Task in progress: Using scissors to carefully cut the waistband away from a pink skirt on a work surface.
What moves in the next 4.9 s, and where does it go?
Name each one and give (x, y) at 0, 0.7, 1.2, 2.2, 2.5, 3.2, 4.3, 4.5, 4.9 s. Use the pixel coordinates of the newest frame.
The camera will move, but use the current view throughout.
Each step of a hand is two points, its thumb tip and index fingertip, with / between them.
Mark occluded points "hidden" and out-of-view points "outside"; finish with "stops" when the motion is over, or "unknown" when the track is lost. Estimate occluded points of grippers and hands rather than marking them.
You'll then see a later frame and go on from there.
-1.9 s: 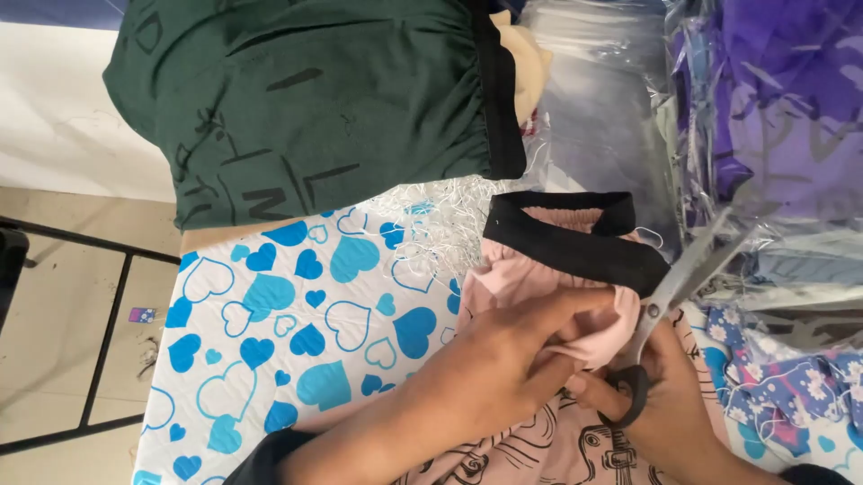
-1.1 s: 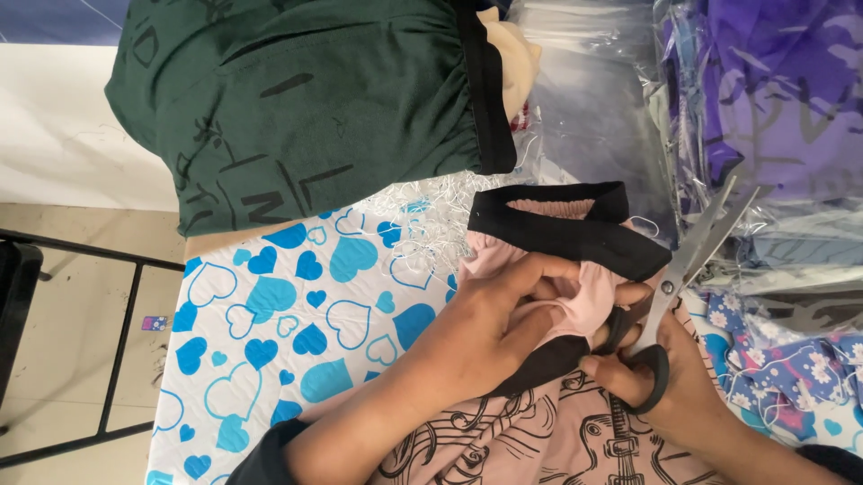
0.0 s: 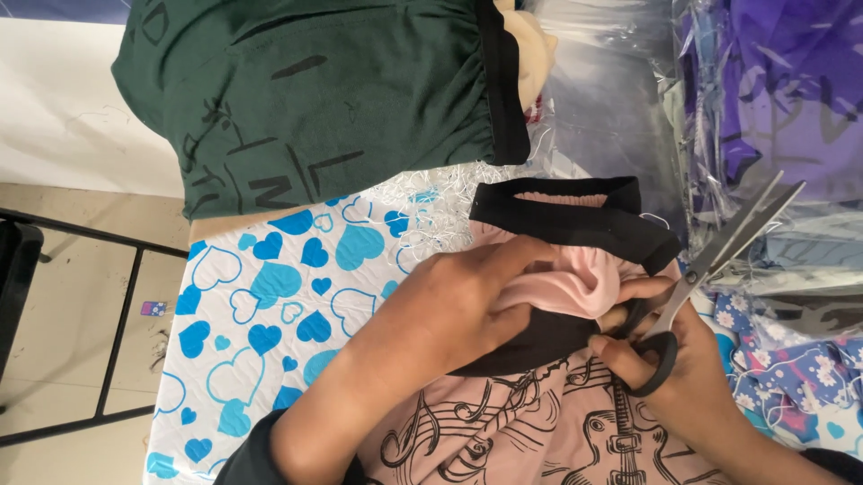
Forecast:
black-handled scissors: (690, 279) (689, 278) (684, 278) (696, 288) (710, 296) (600, 308) (609, 302) (643, 262) (696, 256)
pink printed garment with black waistband: (566, 353) (561, 357) (561, 358) (565, 358) (568, 356) (548, 331) (539, 352) (533, 347) (541, 336)
left hand: (514, 303)/(562, 261) (538, 295)/(534, 296) (542, 307)/(510, 322) (542, 310)/(541, 286) (525, 285)/(524, 290) (524, 262)/(543, 263) (520, 256)/(529, 229) (509, 253)/(517, 206) (607, 217)/(605, 117)
right hand: (598, 340)/(615, 300) (595, 337)/(611, 303) (594, 341)/(607, 305) (595, 343)/(612, 309) (602, 339)/(608, 294) (583, 365)/(603, 308) (615, 329)/(608, 283) (612, 326)/(620, 274) (637, 306)/(659, 261)

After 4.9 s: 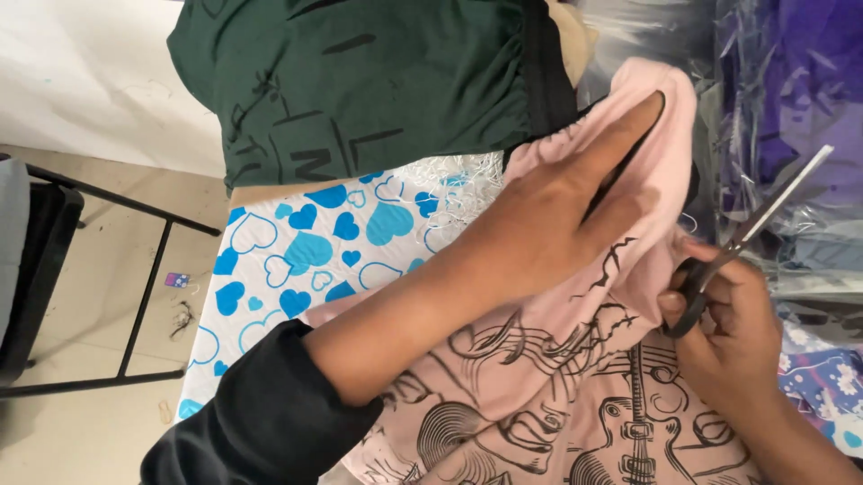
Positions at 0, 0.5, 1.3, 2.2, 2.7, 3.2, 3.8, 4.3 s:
black-handled scissors: (731, 249) (643, 302) (616, 299) (616, 297) (616, 292) (630, 304) (611, 295) (827, 339)
pink printed garment with black waistband: (566, 317) (572, 323) (580, 288) (577, 295) (580, 294) (577, 296) (574, 302) (579, 306)
left hand: (650, 193)/(655, 95) (562, 241)/(548, 244) (564, 243)/(572, 236) (564, 244)/(572, 233) (565, 243)/(566, 239) (567, 248)/(568, 235) (552, 243)/(572, 228) (585, 300)/(631, 252)
right hand: (665, 297)/(691, 253) (656, 314)/(656, 288) (625, 333)/(637, 293) (634, 337)/(635, 286) (642, 330)/(635, 287) (640, 359)/(646, 292) (638, 331)/(629, 294) (753, 349)/(764, 291)

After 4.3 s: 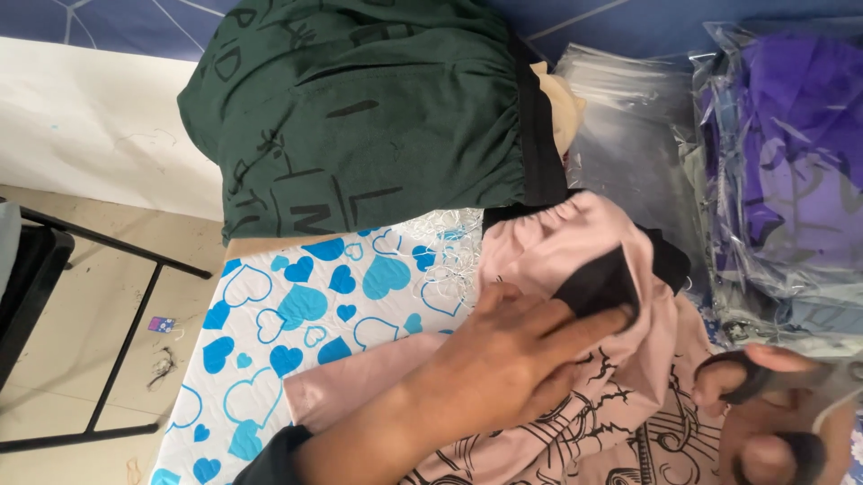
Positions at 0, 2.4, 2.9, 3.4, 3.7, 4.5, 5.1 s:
black-handled scissors: (825, 404) (664, 364) (675, 362) (678, 390) (751, 405) (604, 402) (629, 397)
pink printed garment with black waistband: (573, 370) (546, 382) (557, 392) (572, 389) (599, 409) (598, 400) (591, 387)
right hand: (753, 414)/(757, 352) (617, 407)/(623, 362) (625, 408)/(631, 365) (625, 424)/(641, 377) (663, 416)/(703, 378) (631, 430)/(620, 374) (629, 455)/(644, 389)

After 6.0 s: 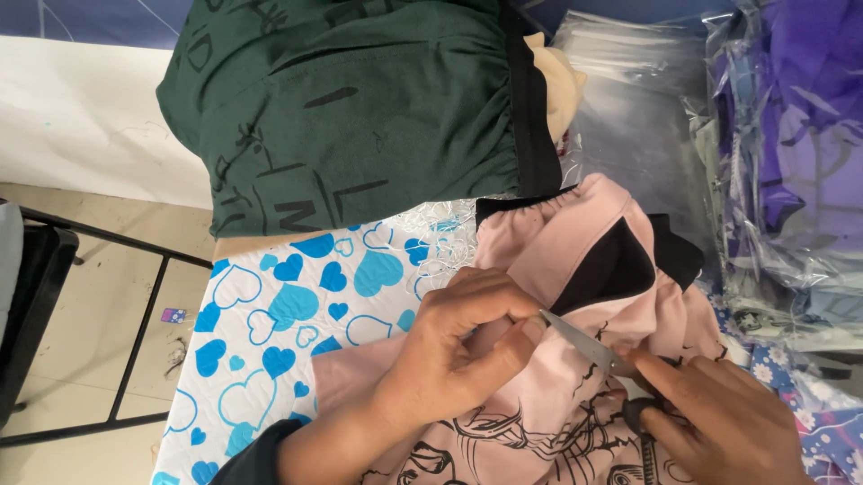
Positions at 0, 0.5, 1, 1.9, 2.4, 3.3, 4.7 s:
black-handled scissors: (614, 364) (619, 361) (624, 356) (617, 347) (620, 341) (666, 371) (638, 374)
left hand: (538, 321)/(538, 334) (538, 321)/(535, 331) (544, 324)/(553, 321) (547, 322)/(553, 303) (546, 325)/(552, 303) (567, 380)/(580, 363) (523, 351)/(544, 332)
right hand: (648, 403)/(625, 358) (655, 404)/(633, 345) (657, 392)/(638, 345) (645, 380)/(643, 338) (656, 369)/(647, 333) (630, 428)/(634, 358) (665, 424)/(654, 354)

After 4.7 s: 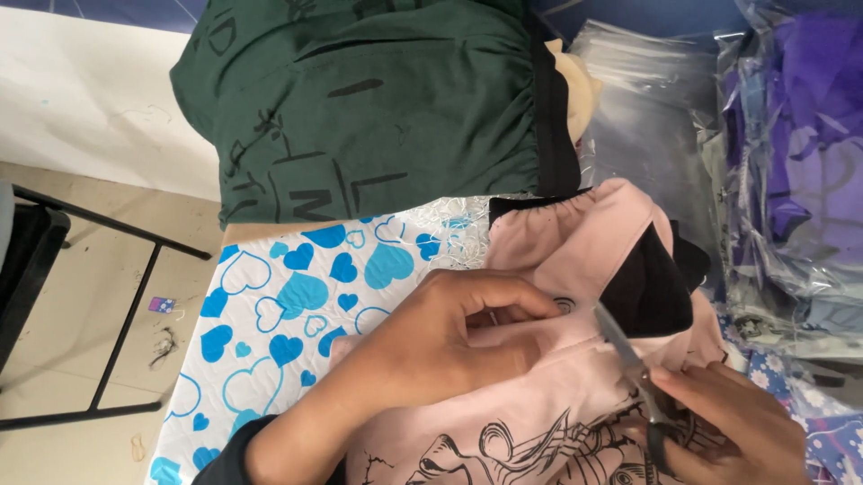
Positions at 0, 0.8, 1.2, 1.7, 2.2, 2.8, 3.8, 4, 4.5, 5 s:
black-handled scissors: (639, 375) (617, 364) (616, 358) (618, 377) (617, 371) (609, 377) (656, 377) (623, 402) (817, 332) (831, 429)
pink printed garment with black waistband: (573, 364) (571, 369) (570, 368) (570, 371) (574, 371) (571, 372) (580, 360) (581, 353) (597, 356) (611, 359)
left hand: (541, 343)/(562, 325) (525, 340)/(565, 311) (529, 337)/(560, 312) (541, 339)/(569, 293) (540, 332)/(565, 283) (538, 325)/(557, 284) (599, 399)/(622, 388) (609, 429)/(636, 407) (498, 346)/(475, 331) (581, 354)/(582, 342)
right hand: (664, 425)/(656, 355) (634, 407)/(632, 358) (647, 389)/(633, 352) (657, 396)/(642, 366) (649, 387)/(635, 356) (644, 395)/(632, 366) (658, 455)/(621, 343) (608, 438)/(606, 402) (747, 343)/(765, 338) (790, 402)/(738, 410)

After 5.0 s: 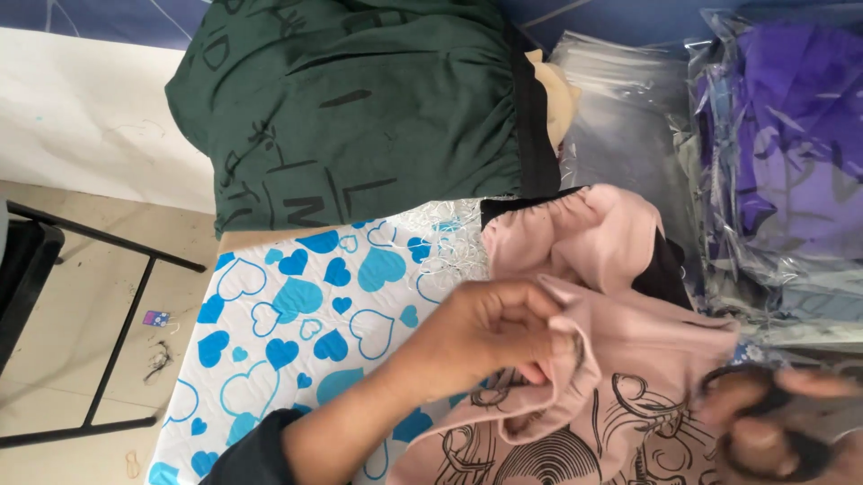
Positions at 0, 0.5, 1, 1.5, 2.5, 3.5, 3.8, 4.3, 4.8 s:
black-handled scissors: (809, 418) (722, 379) (744, 341) (590, 414) (628, 380) (604, 367) (604, 375) (600, 370) (601, 378)
pink printed garment with black waistband: (593, 353) (595, 345) (590, 352) (586, 348) (562, 341) stops
left hand: (565, 348)/(566, 337) (616, 415)/(617, 414) (582, 352)/(576, 345) (536, 301)/(509, 335) (525, 286)/(505, 327) (522, 279)/(490, 316) (525, 284)/(499, 322) (525, 288)/(498, 324) (526, 289)/(510, 329)
right hand: (770, 393)/(722, 402) (683, 342)/(714, 350) (638, 385)/(664, 359) (602, 422)/(590, 383) (610, 419)/(607, 359) (638, 403)/(614, 356) (630, 410)/(600, 372) (641, 407)/(618, 366) (641, 415)/(612, 369)

